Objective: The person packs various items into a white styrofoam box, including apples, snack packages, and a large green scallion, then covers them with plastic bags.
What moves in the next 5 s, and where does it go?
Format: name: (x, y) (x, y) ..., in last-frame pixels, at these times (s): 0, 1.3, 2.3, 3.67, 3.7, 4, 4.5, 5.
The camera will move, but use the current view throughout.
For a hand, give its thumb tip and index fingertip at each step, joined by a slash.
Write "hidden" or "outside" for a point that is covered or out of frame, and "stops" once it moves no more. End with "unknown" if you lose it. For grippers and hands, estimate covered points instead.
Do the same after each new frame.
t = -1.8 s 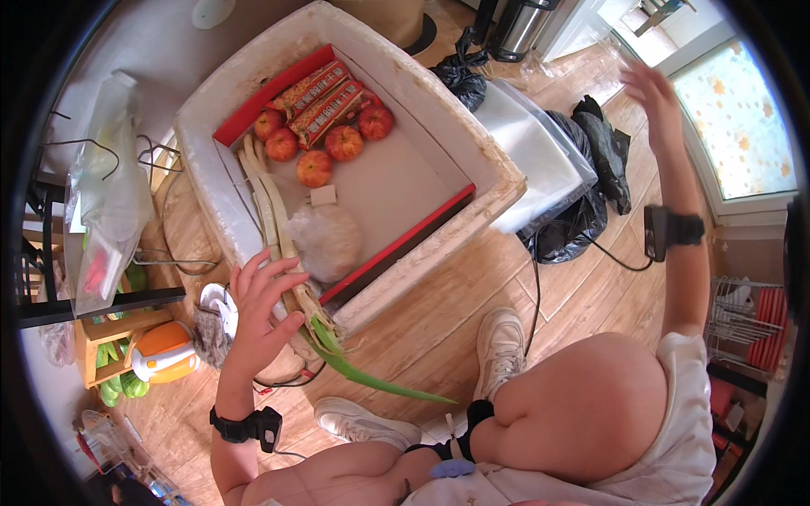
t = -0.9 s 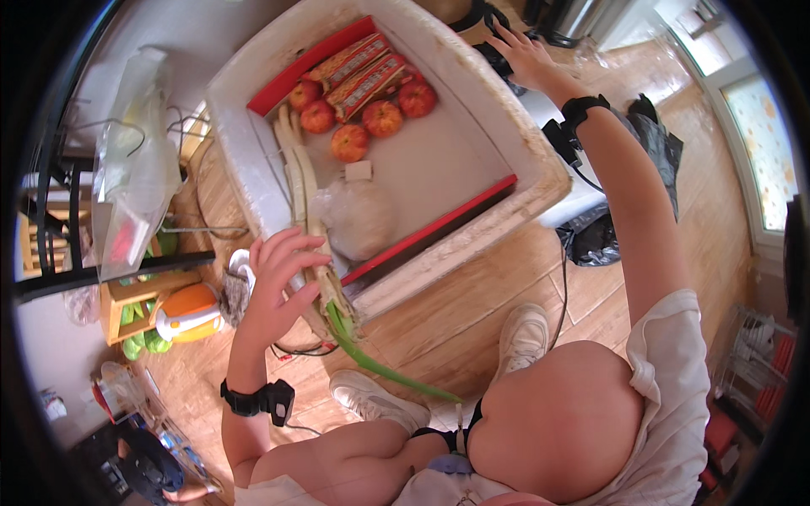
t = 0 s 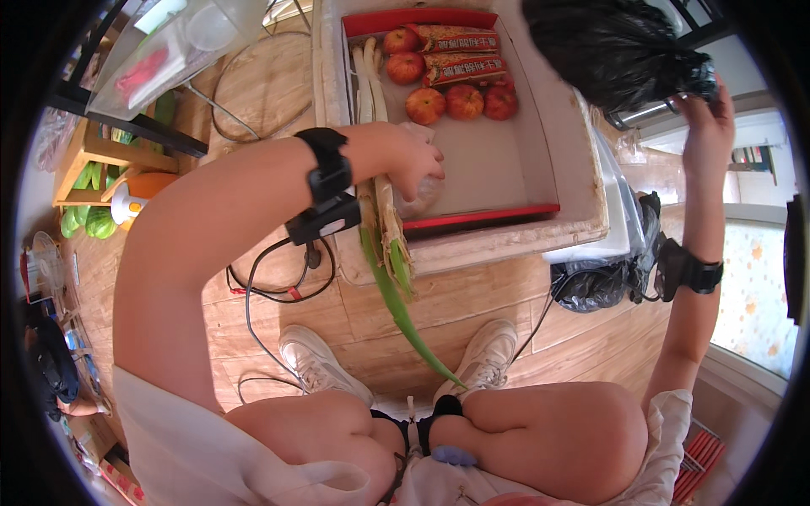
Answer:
small knotted black bag: (610, 51) (508, 169) (508, 166) (506, 167) (506, 167) (505, 168) (507, 171) (493, 168)
stack of clear plastic bags: (614, 209) (614, 209) (621, 201) (613, 198) (611, 198) (606, 189) (615, 184) (725, 191)
left hand: (410, 195)/(436, 176) (436, 186)/(464, 167) (431, 187)/(446, 167) (431, 188)/(447, 166) (430, 188)/(447, 165) (431, 188)/(447, 165) (434, 190)/(447, 164) (524, 77)/(516, 66)
right hand: (689, 91)/(698, 67) (650, 235)/(658, 225) (608, 241)/(624, 234) (625, 227)/(633, 201) (622, 224)/(628, 200) (619, 216)/(623, 192) (629, 210)/(628, 184) unknown

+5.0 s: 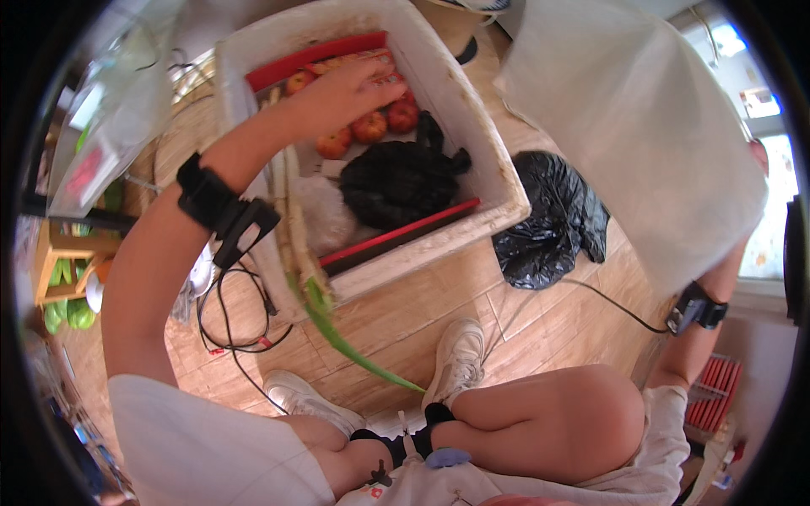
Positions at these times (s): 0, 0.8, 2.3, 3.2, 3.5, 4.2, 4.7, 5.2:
stack of clear plastic bags: (633, 126) (242, 88) (220, 73) (337, 72) (358, 92) (364, 120) (378, 110) (361, 112)
left hand: (394, 92)/(393, 82) (111, 164)/(107, 140) (148, 145)/(124, 128) (256, 81)/(235, 65) (266, 77)/(253, 48) (336, 96)/(331, 73) (346, 89)/(325, 78) (334, 149)/(341, 119)
right hand: (738, 157)/(732, 132) outside outside (423, 16)/(436, 17) (457, 65)/(449, 70) (400, 169)/(395, 173) (385, 160)/(380, 167) (582, 148)/(585, 137)

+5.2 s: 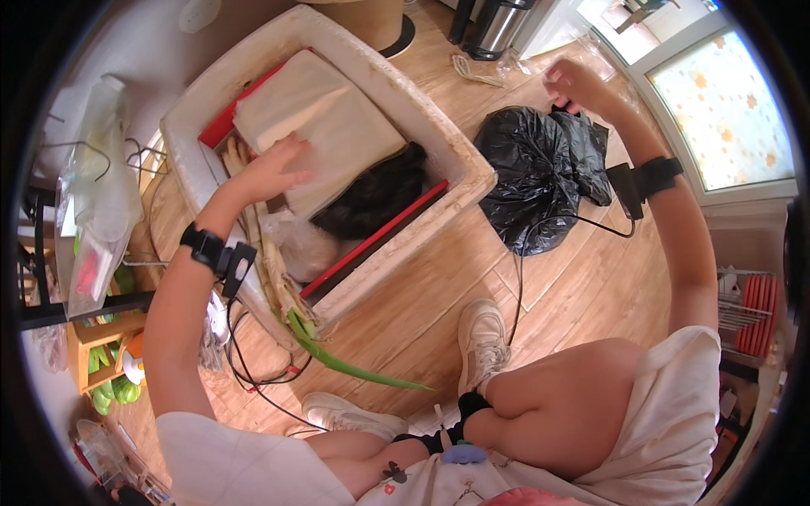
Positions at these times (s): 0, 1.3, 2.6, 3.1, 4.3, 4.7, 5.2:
stack of clear plastic bags: (323, 129) (283, 91) (283, 91) (283, 91) (283, 91) (283, 91) hidden
flat black plastic bag: (587, 154) (574, 55) (304, 176) (327, 172) (291, 181) (263, 206) (268, 222)
large full black plastic bag: (526, 177) (526, 177) (526, 177) (526, 177) (565, 159) outside (279, 112)
left hand: (304, 175)/(304, 144) (274, 149)/(281, 131) (311, 242)/(304, 183) (315, 245)/(317, 186) (244, 226)/(244, 208) (230, 187)/(227, 163) (226, 209)/(227, 186)
right hand: (551, 91)/(552, 78) (642, 45)/(633, 35) (381, 179)/(325, 142) (379, 183)/(343, 150) (625, 95)/(611, 87) unknown

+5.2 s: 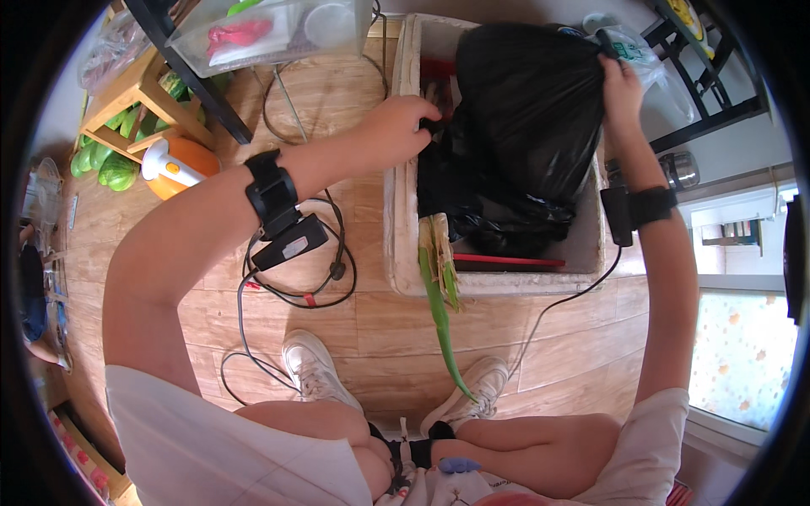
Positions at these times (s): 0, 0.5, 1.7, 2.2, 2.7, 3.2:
flat black plastic bag: (453, 177) (453, 193) hidden hidden hidden hidden
large full black plastic bag: (529, 120) (514, 139) (508, 96) stops
white styrofoam box: (496, 164) (496, 164) (506, 123) (501, 109) stops
left hand: (424, 131)/(438, 117) (438, 179)/(449, 145) (418, 191)/(441, 123) (425, 156)/(448, 94) (351, 171)/(367, 134) (257, 223)/(240, 198)
right hand: (600, 56)/(598, 59) (531, 143)/(528, 105) (535, 203)/(524, 161) (536, 169)/(527, 128) (536, 202)/(532, 169) (449, 284)/(430, 271)

